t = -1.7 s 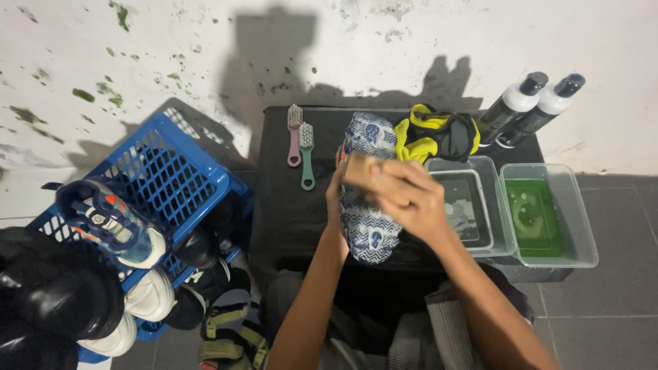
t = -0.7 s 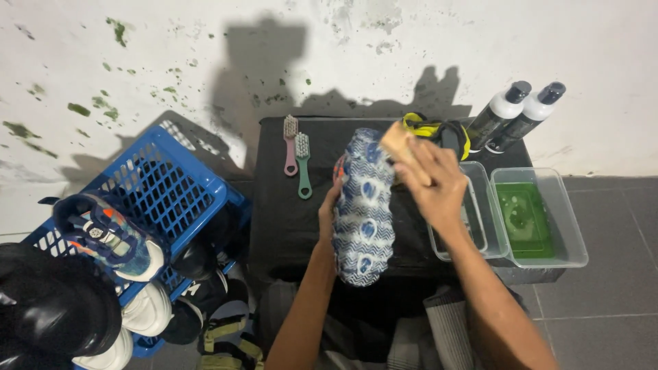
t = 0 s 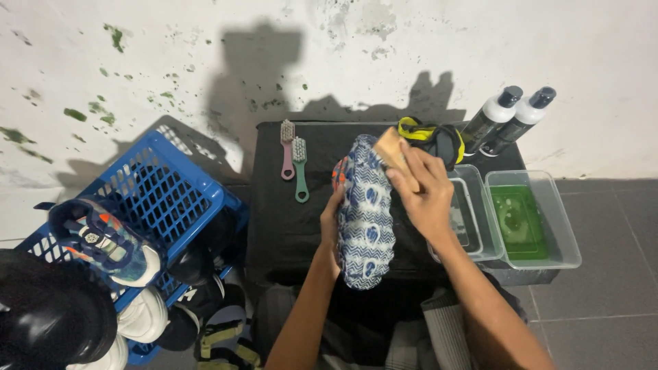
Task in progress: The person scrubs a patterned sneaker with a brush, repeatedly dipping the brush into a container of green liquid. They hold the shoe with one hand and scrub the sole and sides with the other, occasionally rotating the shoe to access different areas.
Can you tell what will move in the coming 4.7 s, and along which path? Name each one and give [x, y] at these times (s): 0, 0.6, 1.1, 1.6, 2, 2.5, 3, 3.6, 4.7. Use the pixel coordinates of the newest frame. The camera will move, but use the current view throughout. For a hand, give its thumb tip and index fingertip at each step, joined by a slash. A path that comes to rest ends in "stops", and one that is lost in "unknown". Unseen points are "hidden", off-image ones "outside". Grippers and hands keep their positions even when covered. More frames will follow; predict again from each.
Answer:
wooden scrub brush: [397, 158] [411, 153] [388, 167] [369, 183] [392, 164] [367, 197] [377, 183] [377, 190] [399, 159]
left hand: [345, 180]/[371, 180] [362, 192]/[386, 192] [355, 184]/[379, 180] [342, 184]/[357, 179] [352, 181]/[368, 174] [334, 180]/[346, 175] [340, 168]/[354, 170] [344, 169]/[357, 169] [351, 182]/[369, 178]
right hand: [390, 170]/[405, 146] [407, 162]/[421, 139] [379, 180]/[394, 154] [363, 194]/[374, 163] [382, 178]/[400, 151] [362, 214]/[365, 196] [372, 196]/[375, 177] [372, 202]/[374, 182] [391, 175]/[403, 150]

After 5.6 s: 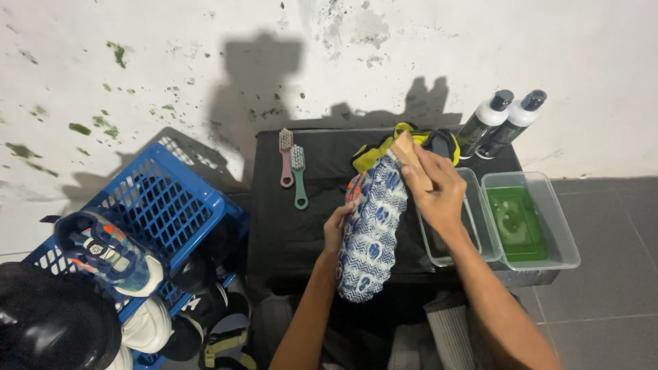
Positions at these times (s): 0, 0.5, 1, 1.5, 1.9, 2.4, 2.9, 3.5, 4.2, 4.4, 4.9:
blue patterned sneaker: [371, 226] [360, 231] [364, 229] [368, 227] [347, 207] [336, 205] [324, 200] [341, 209] [345, 227] [345, 227] [337, 219]
wooden scrub brush: [411, 159] [400, 169] [398, 167] [406, 166] [351, 230] [339, 257] [326, 280] [340, 239] [352, 211] [376, 175] [373, 171]
left hand: [355, 199]/[371, 196] [339, 209]/[355, 206] [348, 205]/[365, 200] [347, 202]/[363, 196] [321, 196]/[338, 189] [305, 186]/[308, 198] [292, 184]/[317, 180] [319, 197]/[339, 194] [316, 202]/[332, 195] [323, 201]/[336, 204] [314, 191]/[321, 203]
right hand: [404, 167]/[416, 146] [393, 175]/[403, 155] [395, 174]/[402, 153] [402, 172]/[412, 148] [345, 246]/[344, 238] [344, 270]/[337, 251] [334, 286]/[322, 271] [344, 255]/[349, 249] [349, 229]/[349, 216] [371, 189]/[376, 167] [366, 188]/[377, 164]

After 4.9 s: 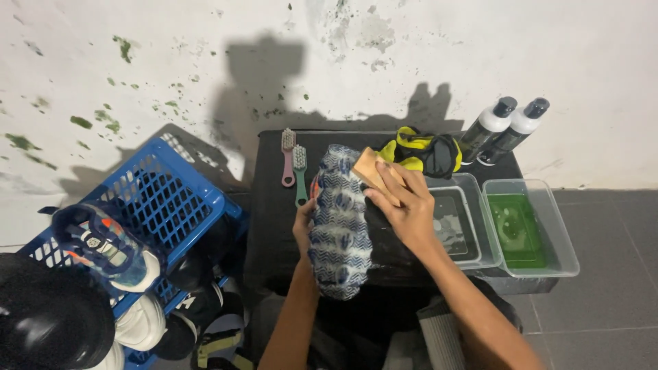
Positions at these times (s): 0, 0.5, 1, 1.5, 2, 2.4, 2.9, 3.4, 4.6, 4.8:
blue patterned sneaker: [339, 222] [336, 218] [335, 210] [344, 216] [351, 225] [356, 227] [360, 225] [368, 231] [371, 226] [368, 223]
wooden scrub brush: [376, 175] [373, 183] [363, 195] [362, 196] [355, 203] [371, 186] [386, 178] [405, 170] [385, 189] [380, 198]
left hand: [317, 192]/[324, 204] [312, 187]/[318, 203] [311, 182]/[320, 194] [321, 190]/[335, 189] [340, 201]/[350, 198] [335, 199]/[350, 198] [337, 206]/[349, 204] [347, 204]/[363, 196] [355, 199]/[364, 200] [350, 195]/[359, 199]
right hand: [369, 191]/[381, 168] [367, 196]/[376, 174] [358, 207]/[362, 186] [358, 208]/[360, 194] [353, 219]/[352, 197] [363, 201]/[371, 178] [379, 192]/[388, 182] [399, 180]/[408, 161] [374, 203]/[383, 183] [372, 211]/[376, 191]

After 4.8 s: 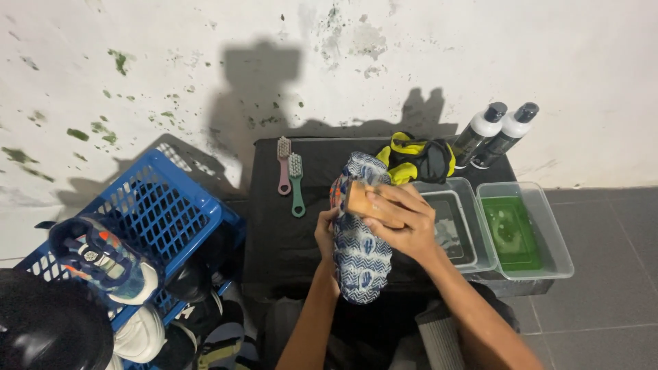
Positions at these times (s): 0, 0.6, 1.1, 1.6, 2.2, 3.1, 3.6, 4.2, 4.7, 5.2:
blue patterned sneaker: [361, 228] [357, 225] [343, 220] [337, 215] [337, 213] [320, 207] [324, 208] [331, 214] [342, 218] [346, 220]
wooden scrub brush: [372, 203] [369, 201] [354, 225] [356, 223] [360, 194] [361, 199] [349, 219] [351, 197] [356, 187] [354, 204]
left hand: [343, 201]/[352, 205] [336, 202]/[348, 200] [321, 203]/[330, 204] [315, 202]/[323, 203] [311, 189]/[321, 193] [297, 189]/[304, 194] [300, 191]/[312, 203] [305, 190]/[311, 199] [324, 196]/[334, 202] [323, 194]/[335, 203]
right hand: [364, 217]/[367, 197] [363, 213]/[366, 197] [357, 240]/[353, 221] [350, 237]/[347, 220] [358, 207]/[356, 193] [359, 212]/[358, 202] [345, 236]/[342, 232] [352, 212]/[346, 198] [353, 202]/[350, 185] [357, 217]/[352, 207]

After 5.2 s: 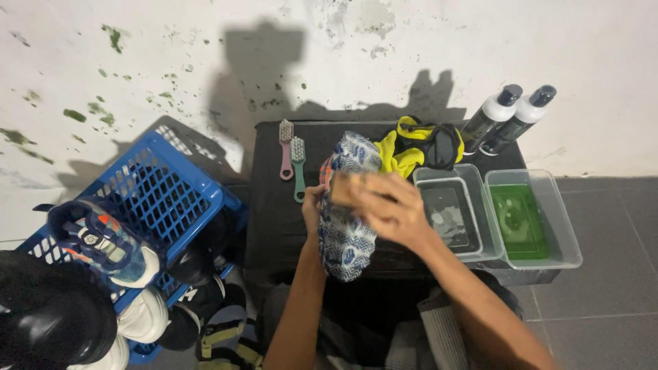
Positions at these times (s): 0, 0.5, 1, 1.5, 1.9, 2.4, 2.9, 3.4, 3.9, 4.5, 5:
blue patterned sneaker: [349, 208] [353, 214] [356, 218] [348, 209] [345, 205] [355, 212] [363, 215] [364, 219] [361, 210] [313, 194] [314, 189]
wooden scrub brush: [358, 192] [370, 173] [384, 172] [398, 164] [384, 177] [410, 152] [417, 142] [421, 145] [387, 173] [343, 239] [354, 211]
left hand: [326, 181]/[337, 191] [336, 186]/[341, 195] [346, 180]/[355, 188] [329, 182]/[333, 194] [323, 181]/[324, 195] [341, 188]/[357, 191] [346, 186]/[361, 192] [332, 196]/[340, 197] [340, 191]/[349, 198] [291, 192]/[297, 199] [292, 183]/[299, 188]
right hand: [361, 205]/[356, 195] [362, 190]/[363, 171] [375, 184]/[376, 169] [390, 172]/[392, 155] [378, 191]/[375, 174] [400, 161]/[403, 145] [408, 154]/[415, 136] [414, 154]/[419, 137] [380, 189]/[381, 172] [343, 259]/[346, 251] [351, 226]/[357, 226]

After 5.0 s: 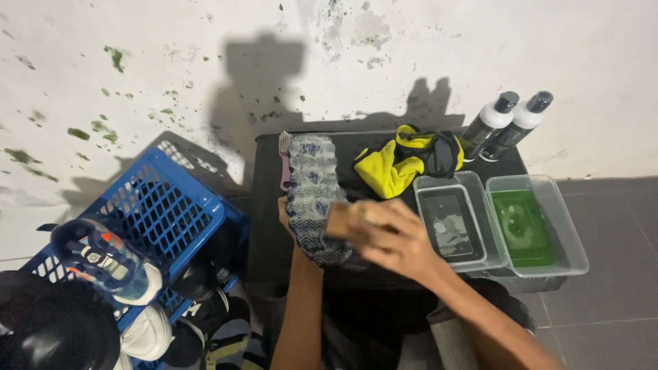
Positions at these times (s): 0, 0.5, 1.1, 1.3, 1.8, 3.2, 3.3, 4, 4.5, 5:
blue patterned sneaker: [316, 200] [323, 201] [327, 201] [325, 201] [331, 203] [327, 201] [322, 204] [348, 225] stops
wooden scrub brush: [355, 223] [366, 205] [355, 220] [335, 253] [343, 251] [357, 214] [360, 211] [381, 180] [367, 197] [339, 256]
left hand: [294, 195]/[301, 199] [293, 193]/[301, 196] [301, 196]/[312, 182] [294, 192]/[305, 190] [304, 193]/[312, 194] [298, 192]/[300, 201] [304, 192]/[306, 202] [329, 195]/[332, 213] [328, 203]/[339, 207] [323, 215]/[340, 218]
right hand: [353, 237]/[358, 238] [366, 222]/[360, 211] [353, 241]/[355, 230] [346, 265]/[343, 255] [347, 264]/[341, 260] [358, 239]/[356, 227] [358, 234]/[354, 222] [373, 193]/[378, 175] [367, 212]/[369, 206] [342, 263]/[346, 259]

